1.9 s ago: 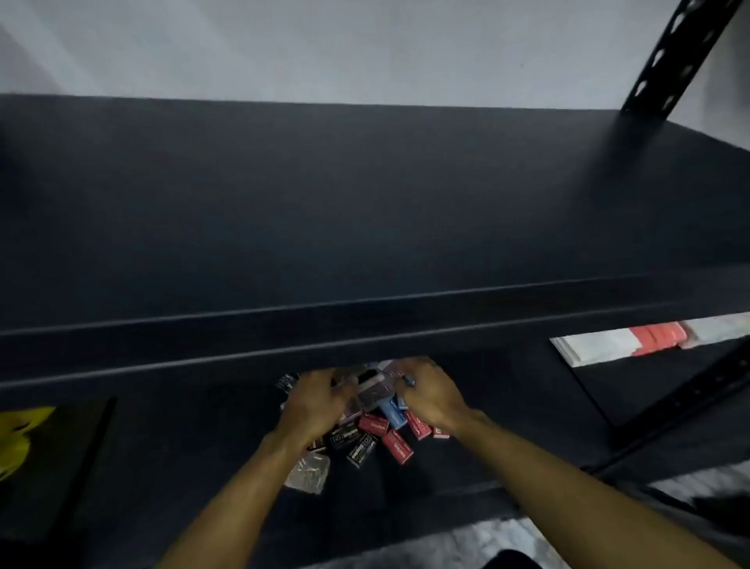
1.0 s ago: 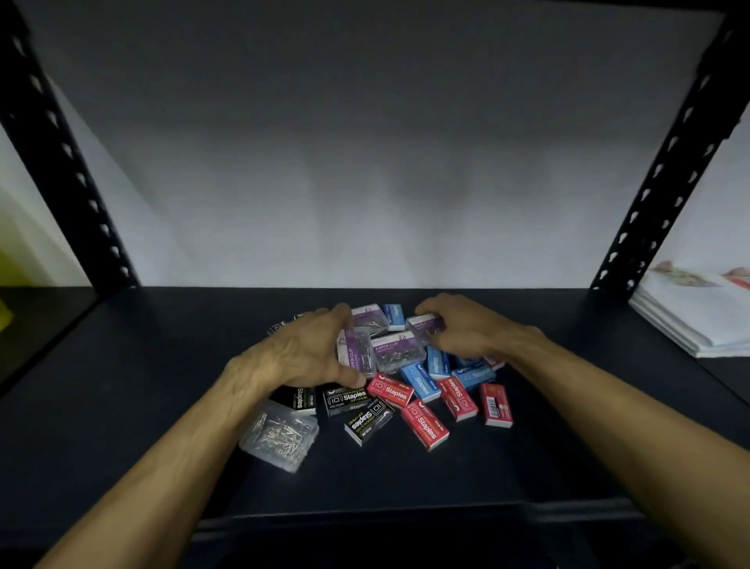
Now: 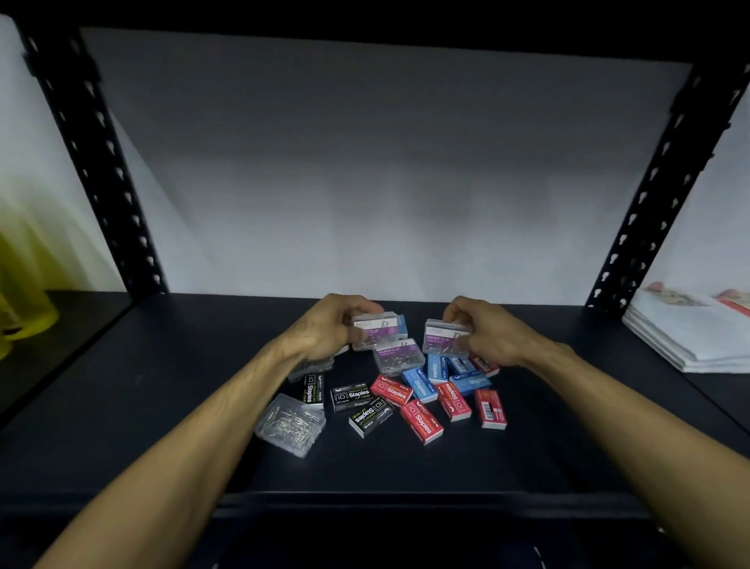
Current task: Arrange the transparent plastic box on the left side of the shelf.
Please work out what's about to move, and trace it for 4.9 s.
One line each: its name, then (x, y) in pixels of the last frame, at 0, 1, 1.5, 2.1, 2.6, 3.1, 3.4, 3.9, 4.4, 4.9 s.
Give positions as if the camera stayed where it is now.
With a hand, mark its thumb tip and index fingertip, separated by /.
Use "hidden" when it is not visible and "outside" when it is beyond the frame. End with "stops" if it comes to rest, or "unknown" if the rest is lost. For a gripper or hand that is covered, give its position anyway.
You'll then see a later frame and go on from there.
clear paper clip box with purple label: (375, 331) (226, 315) (185, 335) stops
clear paper clip box with purple label: (446, 338) (321, 310) (248, 326) (243, 332) stops
clear paper clip box with purple label: (312, 366) (312, 366) (312, 366) (312, 366) (312, 366) (312, 366) (319, 355) (323, 354) (322, 350) (234, 357)
clear paper clip box with purple label: hidden (350, 330) (350, 330) (350, 330) (350, 330) (350, 330) (357, 331) (367, 335) (369, 341) (301, 354)
left hand: (362, 334)/(378, 314) (204, 322)/(232, 301) (168, 341)/(192, 320) (169, 339)/(192, 320) (179, 334)/(192, 306) (284, 302)/(287, 284) (323, 362)/(314, 356) (317, 375)/(319, 331) (305, 373)/(322, 337) (208, 378)/(231, 344)
right hand: (447, 343)/(446, 323) (329, 315)/(324, 293) (256, 332)/(249, 309) (250, 337)/(242, 315) (255, 333)/(250, 305) (334, 309)/(330, 298) (365, 330)/(357, 306) (374, 353)/(371, 320) (382, 347)/(375, 324) (322, 359)/(309, 332)

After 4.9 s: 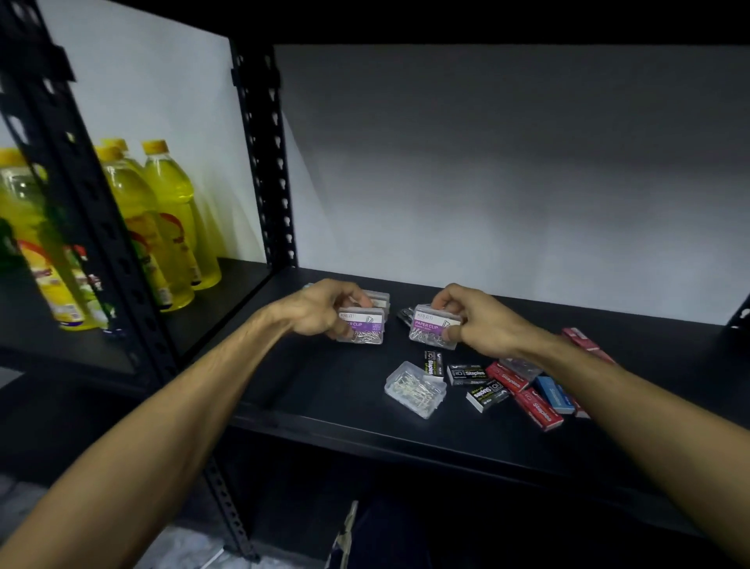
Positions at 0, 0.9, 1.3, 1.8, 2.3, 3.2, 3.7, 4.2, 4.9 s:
clear paper clip box with purple label: (361, 325) (314, 328) (315, 322) stops
clear paper clip box with purple label: (435, 326) (367, 337) (362, 331) stops
clear paper clip box with purple label: (415, 389) (415, 389) (415, 389) (415, 389) (415, 389) (470, 347) (480, 335) (482, 339) (450, 333)
clear paper clip box with purple label: (521, 368) (521, 368) (521, 368) (521, 368) (522, 365) (523, 359) (533, 363) (548, 359) (524, 339)
left hand: (345, 337)/(364, 312) (300, 337)/(318, 312) (305, 332)/(321, 305) (306, 326)/(321, 298) (368, 307)/(372, 286) (480, 338)/(475, 348) (478, 335)/(480, 327) (466, 346)/(477, 324) (432, 341)/(443, 316)
right hand: (444, 336)/(434, 310) (378, 345)/(371, 324) (374, 336)/(366, 316) (370, 334)/(363, 313) (431, 308)/(428, 293) (527, 358)/(509, 331) (534, 367)/(524, 339) (541, 371)/(546, 347) (528, 347)/(517, 317)

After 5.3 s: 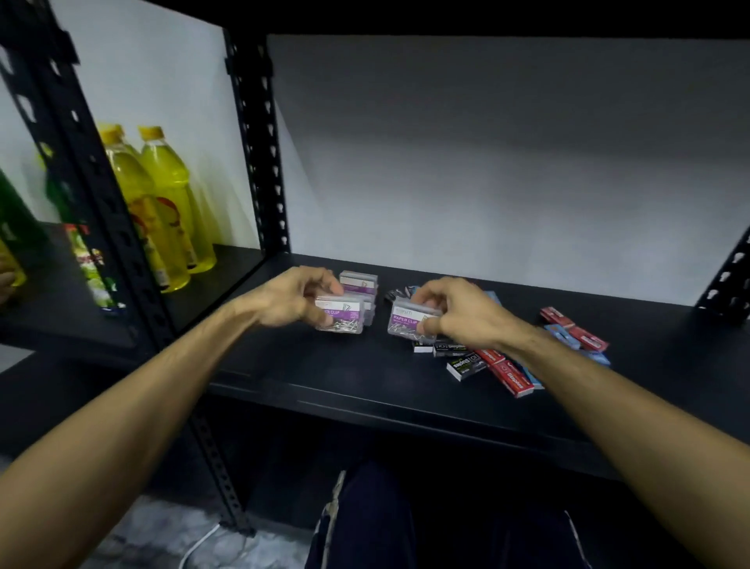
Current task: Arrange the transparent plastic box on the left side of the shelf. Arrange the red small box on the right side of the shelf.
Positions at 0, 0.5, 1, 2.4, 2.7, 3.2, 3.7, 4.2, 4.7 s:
clear paper clip box with purple label: (340, 313) (288, 323) (288, 321) (294, 324) stops
clear paper clip box with purple label: (414, 320) (353, 335) (344, 333) (338, 328) stops
small red staple box: (557, 317) (557, 317) (557, 317) (557, 317) (557, 317) (562, 322) (553, 324) (549, 326) (546, 327)
left hand: (327, 324)/(337, 299) (270, 332)/(284, 308) (269, 329)/(283, 308) (398, 259)/(401, 247) (505, 278)/(512, 266) (563, 319)/(570, 308) (558, 320)/(558, 324) (543, 332)/(554, 323) (544, 335)/(547, 327)
right hand: (418, 329)/(411, 308) (354, 338)/(353, 312) (345, 337)/(345, 315) (454, 308)/(455, 299) (564, 314)/(564, 305) (596, 336)/(605, 325) (590, 340)/(593, 334) (601, 345)/(605, 333) (597, 345)/(605, 339)

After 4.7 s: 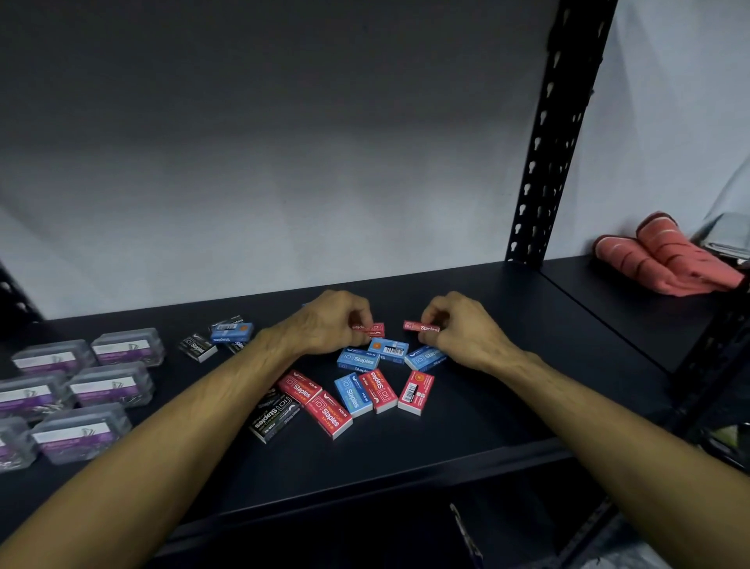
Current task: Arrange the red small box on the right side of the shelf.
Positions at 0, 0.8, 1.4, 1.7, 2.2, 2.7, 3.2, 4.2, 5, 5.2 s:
small red staple box: (370, 330) (367, 325) (373, 326) (378, 322) (372, 315) (368, 322) (424, 309) (453, 304) (449, 306) (445, 309)
small red staple box: (421, 326) (421, 328) (423, 326) (426, 325) (426, 326) (428, 324) (472, 304) (486, 300) (483, 301) (479, 301)
left hand: (370, 339)/(371, 330) (368, 340)/(367, 319) (372, 338)/(370, 321) (378, 330)/(396, 304) (374, 319)/(385, 293) (368, 327)/(376, 314) (421, 314)/(428, 301) (449, 310)/(455, 297) (454, 305)/(445, 284) (433, 301)/(426, 279)
right hand: (419, 336)/(424, 327) (421, 334)/(420, 318) (433, 335)/(424, 317) (435, 333)/(426, 314) (439, 331)/(425, 316) (440, 322)/(427, 313) (488, 300)/(472, 297) (494, 298)/(482, 294) (489, 303)/(485, 276) (480, 294)/(479, 271)

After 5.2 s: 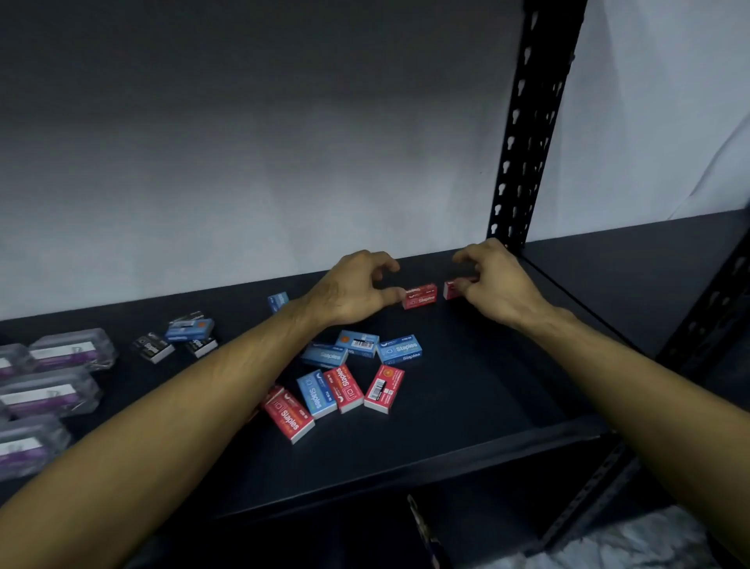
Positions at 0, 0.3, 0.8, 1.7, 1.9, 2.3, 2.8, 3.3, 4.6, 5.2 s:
small red staple box: (343, 387) (343, 387) (346, 389) (340, 374) (342, 371) (350, 362) (349, 364) (347, 374) (437, 314) (436, 314)
small red staple box: (383, 388) (383, 388) (382, 390) (399, 376) (399, 377) (409, 371) (409, 362) (406, 373) (481, 309) (477, 309)
left hand: (404, 290)/(398, 266) (364, 306)/(362, 286) (334, 396)/(365, 378) (342, 385)/(348, 368) (341, 383)/(355, 362) (352, 379)/(354, 358) (351, 370)/(349, 359) (345, 382)/(361, 361) (433, 320)/(436, 311) (432, 321)/(434, 310)
right hand: (455, 280)/(455, 256) (409, 301)/(405, 287) (395, 384)/(360, 383) (404, 386)/(388, 363) (410, 389)/(391, 371) (411, 373)/(406, 369) (402, 372)/(407, 368) (412, 385)/(400, 358) (496, 307)/(477, 300) (489, 306)/(470, 299)

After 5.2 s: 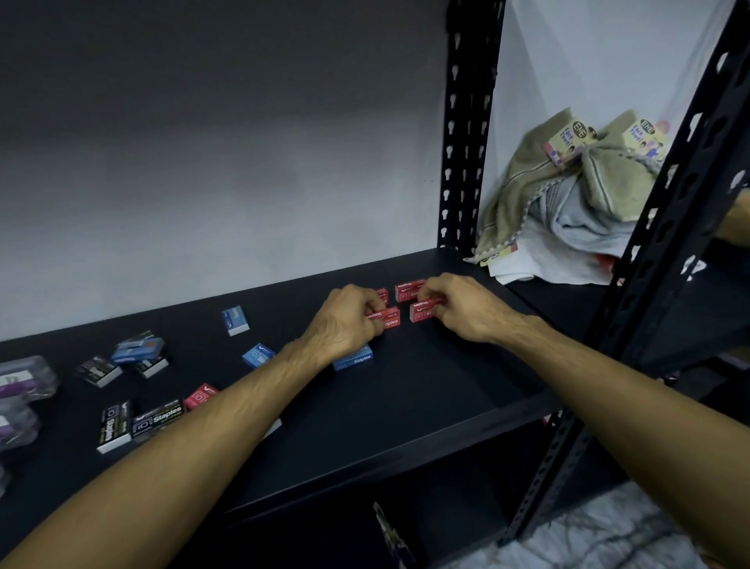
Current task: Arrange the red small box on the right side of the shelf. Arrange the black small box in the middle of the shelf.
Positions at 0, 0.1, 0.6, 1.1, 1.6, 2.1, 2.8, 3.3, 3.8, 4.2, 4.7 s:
small black staple box: (115, 426) (115, 426) (115, 426) (115, 426) (120, 426) (107, 426) (115, 419) (198, 348) (282, 314) (291, 318) (293, 320)
small black staple box: (158, 418) (158, 418) (158, 418) (158, 418) (159, 419) (168, 416) (156, 414) (264, 321) (317, 307) (325, 313) (324, 314)
left hand: (383, 324)/(385, 313) (385, 323)/(383, 310) (328, 311)/(323, 302) (141, 383)/(143, 378) (108, 436)/(147, 391) (121, 446)/(124, 413) (114, 423)/(128, 397) (194, 356)/(204, 339) (278, 322)/(287, 310) (286, 324)/(295, 314) (287, 323)/(296, 311)
right hand: (436, 306)/(419, 301) (434, 308)/(418, 298) (407, 288)/(402, 269) (232, 363)/(228, 351) (154, 420)/(150, 399) (164, 425)/(169, 404) (155, 420)/(149, 414) (271, 325)/(260, 322) (327, 304)/(314, 297) (331, 309)/(319, 300) (329, 310)/(320, 300)

